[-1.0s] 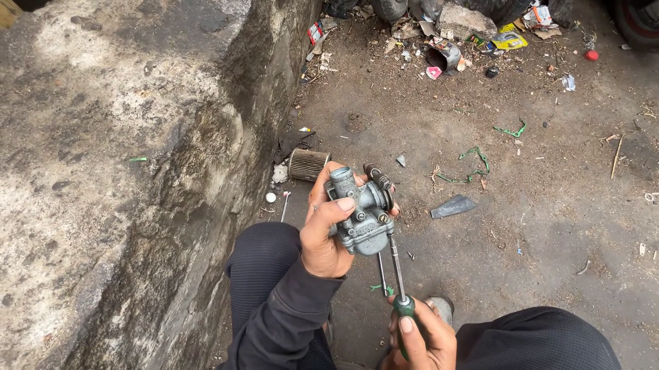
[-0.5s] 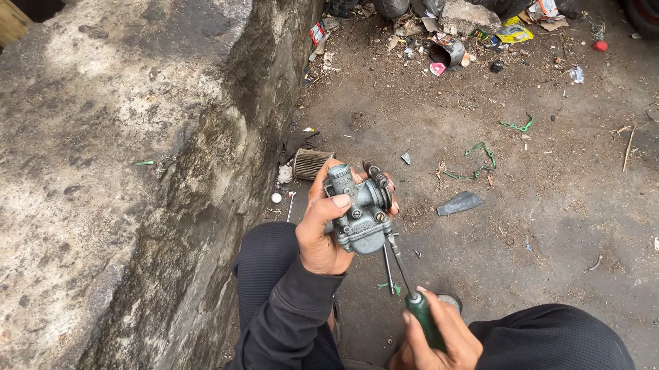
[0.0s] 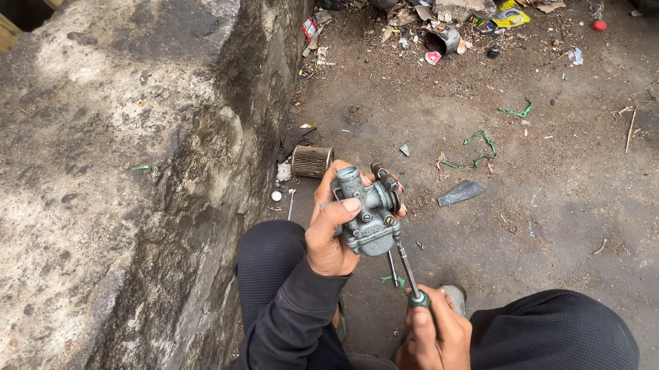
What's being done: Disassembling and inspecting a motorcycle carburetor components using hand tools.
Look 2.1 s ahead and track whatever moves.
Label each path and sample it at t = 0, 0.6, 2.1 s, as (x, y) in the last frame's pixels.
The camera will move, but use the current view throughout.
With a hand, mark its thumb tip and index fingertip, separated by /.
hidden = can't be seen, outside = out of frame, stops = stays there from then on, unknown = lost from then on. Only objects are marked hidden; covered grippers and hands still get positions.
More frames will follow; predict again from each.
gray metal carburetor: (367, 213) (385, 219) (397, 222)
green-handled screwdriver: (416, 294) (407, 299) (401, 318)
left hand: (352, 206)/(362, 185) (373, 210)/(377, 187) (389, 214)/(393, 194)
right hand: (419, 309)/(413, 292) (395, 314)/(400, 301) (383, 330)/(394, 306)

